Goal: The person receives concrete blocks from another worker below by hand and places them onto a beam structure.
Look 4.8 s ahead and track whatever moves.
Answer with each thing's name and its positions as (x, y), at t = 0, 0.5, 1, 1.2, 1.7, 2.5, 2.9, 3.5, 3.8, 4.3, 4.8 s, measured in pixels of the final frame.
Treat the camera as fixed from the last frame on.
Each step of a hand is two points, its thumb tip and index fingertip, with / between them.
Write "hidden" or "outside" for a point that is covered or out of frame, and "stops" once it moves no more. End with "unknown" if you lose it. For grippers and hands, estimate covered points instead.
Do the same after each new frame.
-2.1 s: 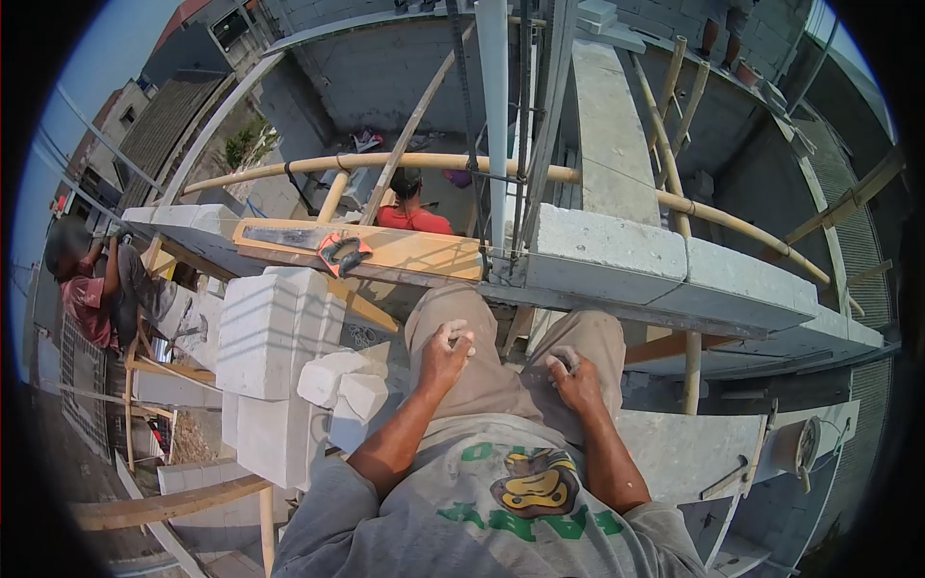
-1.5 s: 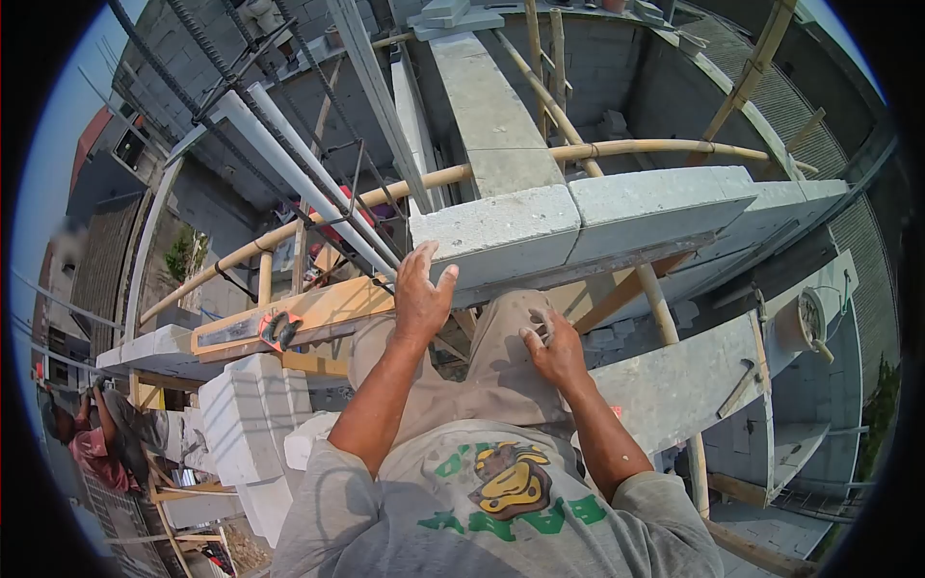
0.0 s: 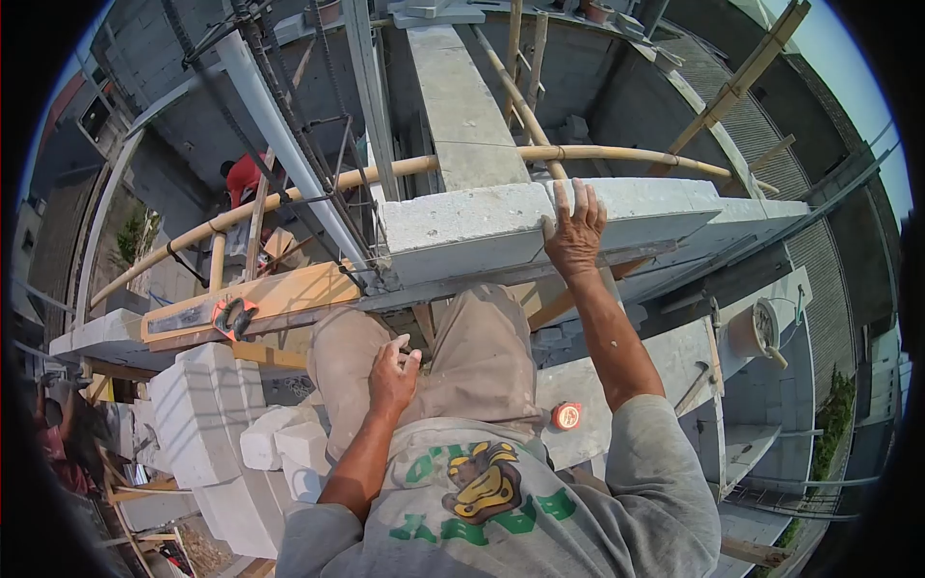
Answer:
left hand: (417, 355)/(407, 340) (416, 352)/(405, 337) (414, 362)/(399, 347) (413, 363)/(398, 348) (419, 359)/(409, 343) (313, 292)/(289, 271) (218, 92)/(156, 78) (255, 35)/(214, 24) (259, 30)/(216, 26) (235, 33)/(215, 32) (247, 31)/(214, 35)
right hand: (548, 221)/(560, 184) (548, 216)/(557, 180) (550, 211)/(549, 184) (550, 212)/(551, 184) (549, 221)/(552, 186) (426, 337)/(431, 332) stops

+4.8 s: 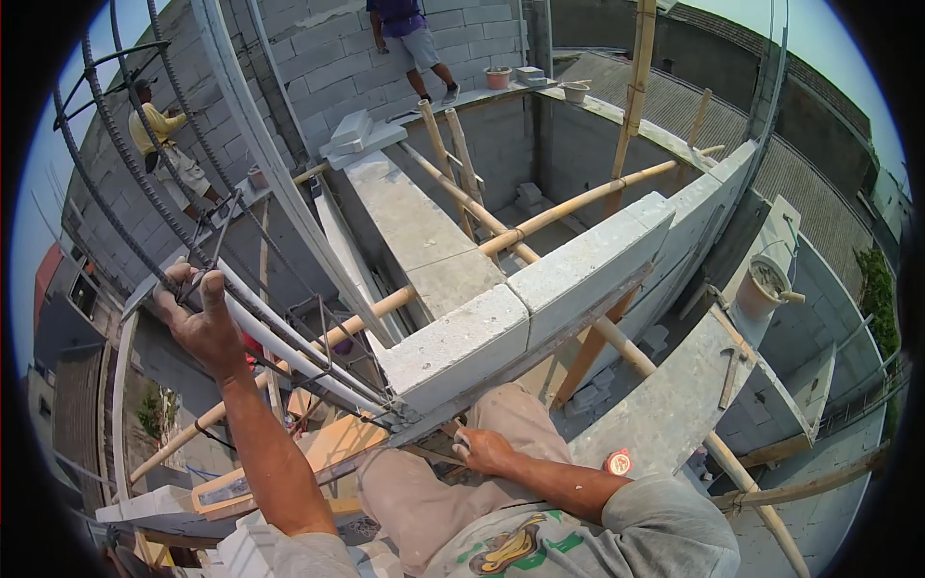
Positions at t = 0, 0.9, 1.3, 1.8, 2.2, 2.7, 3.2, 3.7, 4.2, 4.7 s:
left hand: (213, 272)/(187, 271) (219, 273)/(191, 274) (210, 273)/(190, 272) (211, 274)/(188, 275) (214, 276)/(192, 277) (218, 273)/(191, 277) (217, 274)/(192, 279) (235, 275)/(167, 269) (225, 269)/(188, 260) (225, 273)/(193, 275)
right hand: (456, 449)/(460, 440) (456, 450)/(461, 443) (456, 449)/(461, 442) (456, 449)/(461, 440) (456, 450)/(461, 443) (455, 450)/(459, 443) (455, 450)/(459, 444) (452, 451)/(457, 446) (451, 450)/(456, 446) (451, 429)/(442, 414)

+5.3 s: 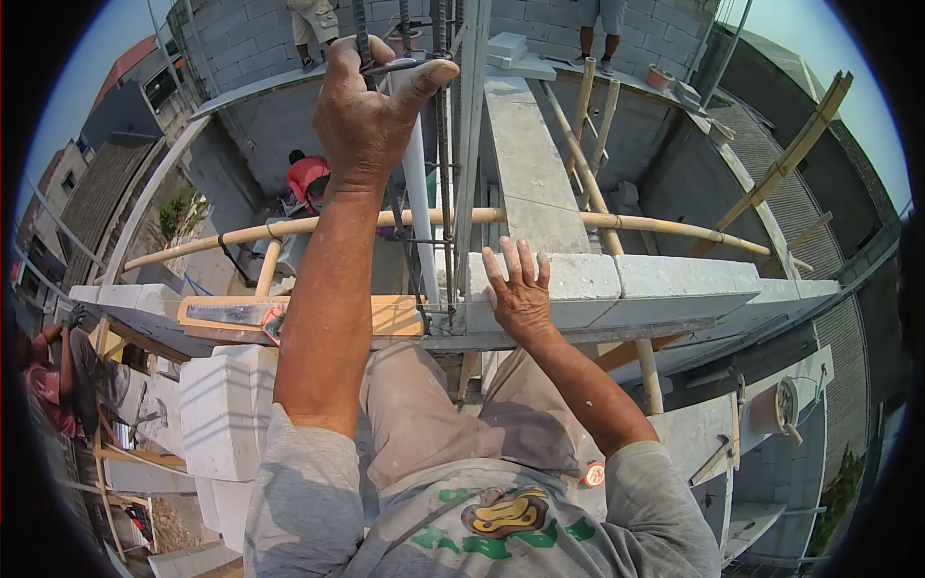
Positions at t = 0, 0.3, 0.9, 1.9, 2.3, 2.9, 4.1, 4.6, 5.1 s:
left hand: (460, 82)/(385, 62) (461, 74)/(387, 64) (460, 74)/(386, 66) (407, 61)/(367, 51) (408, 61)/(365, 52) (427, 65)/(380, 54) (459, 82)/(377, 68) (455, 92)/(376, 65) (455, 80)/(373, 58)
right hand: (500, 288)/(488, 254) (502, 290)/(493, 254) (502, 291)/(489, 258) (504, 290)/(497, 259) (510, 289)/(506, 258) (645, 293)/(670, 271) (713, 311)/(724, 304) (569, 387)/(586, 374) (571, 419)/(591, 413)

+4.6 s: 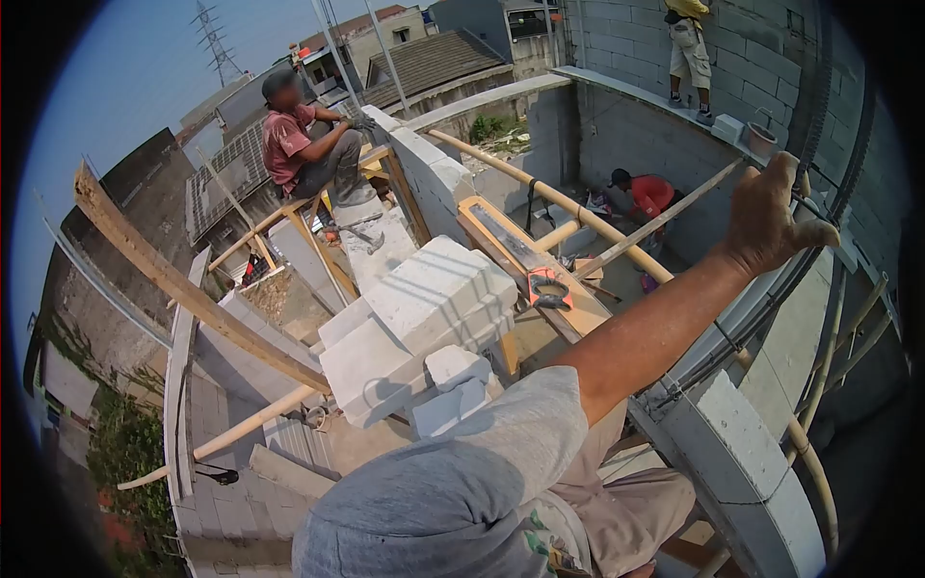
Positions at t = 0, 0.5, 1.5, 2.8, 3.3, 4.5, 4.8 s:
left hand: (833, 262)/(793, 190) (837, 255)/(794, 184) (819, 222)/(786, 167) unknown
right hand: (662, 532)/(680, 535) (632, 554)/(646, 564) outside unknown

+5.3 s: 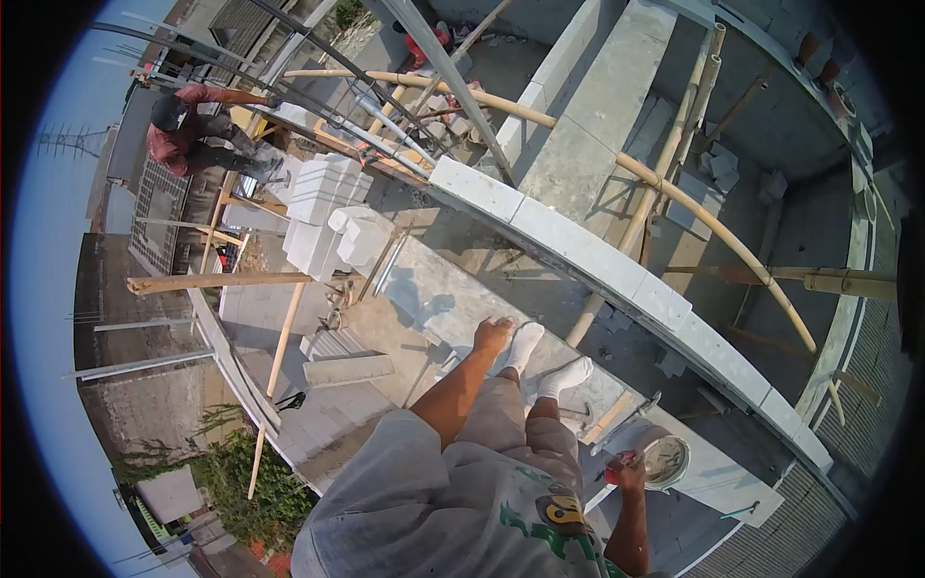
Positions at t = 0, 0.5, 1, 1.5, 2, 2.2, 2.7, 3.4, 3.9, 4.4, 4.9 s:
red tape measure: (613, 474) (589, 476) (583, 423) (584, 431) (589, 444) (610, 444) (651, 433) (644, 479) (630, 488) stops
left hand: (510, 318)/(507, 323) (509, 226)/(509, 241) (517, 226)/(516, 231) (497, 277)/(487, 286) (500, 274)/(493, 282) (494, 281)/(487, 292) (472, 346)/(468, 346) (502, 339)/(494, 337) (495, 368)/(489, 373) (501, 364)/(497, 363) (502, 372)/(496, 375)
right hand: (610, 464)/(625, 454) (583, 469)/(601, 461) (576, 415)/(594, 406) (577, 419)/(599, 411) (581, 430)/(602, 426) (602, 434)/(623, 425) (640, 422)/(660, 412) (638, 470)/(655, 463) (629, 478)/(643, 477) stops

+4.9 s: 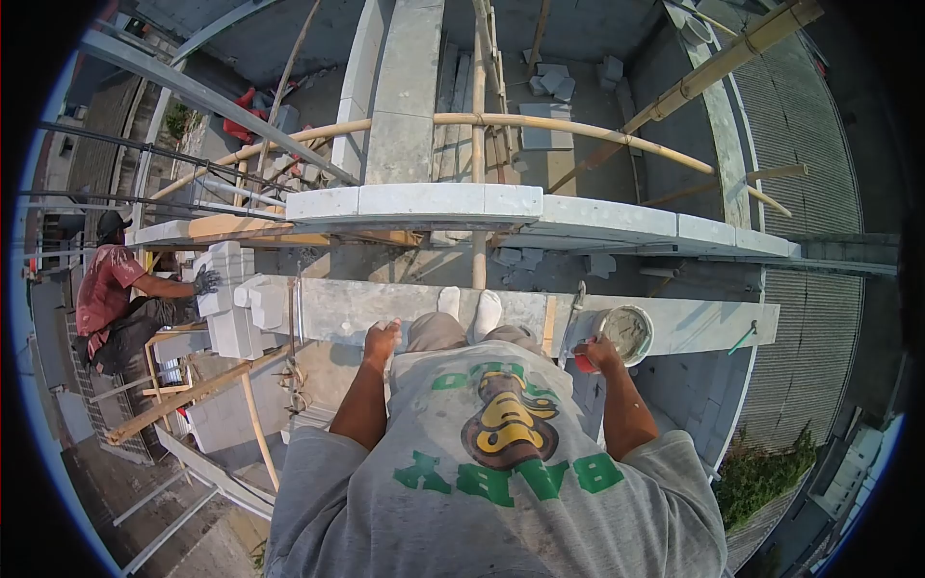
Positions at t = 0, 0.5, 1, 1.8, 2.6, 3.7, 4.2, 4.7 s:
red tape measure: (585, 361) (570, 368) (563, 375) (550, 378) (541, 388) (528, 389) (526, 415) (559, 390)
left hand: (398, 320)/(398, 327) (391, 294)/(392, 297) (386, 295)/(387, 301) (382, 282)/(383, 292) (385, 278)/(384, 289) (393, 267)/(388, 275) (422, 258)/(416, 266) (444, 258)/(435, 266)
right hand: (575, 351)/(592, 344) (562, 358)/(578, 350) (556, 364)/(575, 358) (543, 367)/(565, 363) (532, 375)/(555, 372) (522, 380)/(547, 383) (515, 407)/(535, 412) (557, 379)/(575, 383)

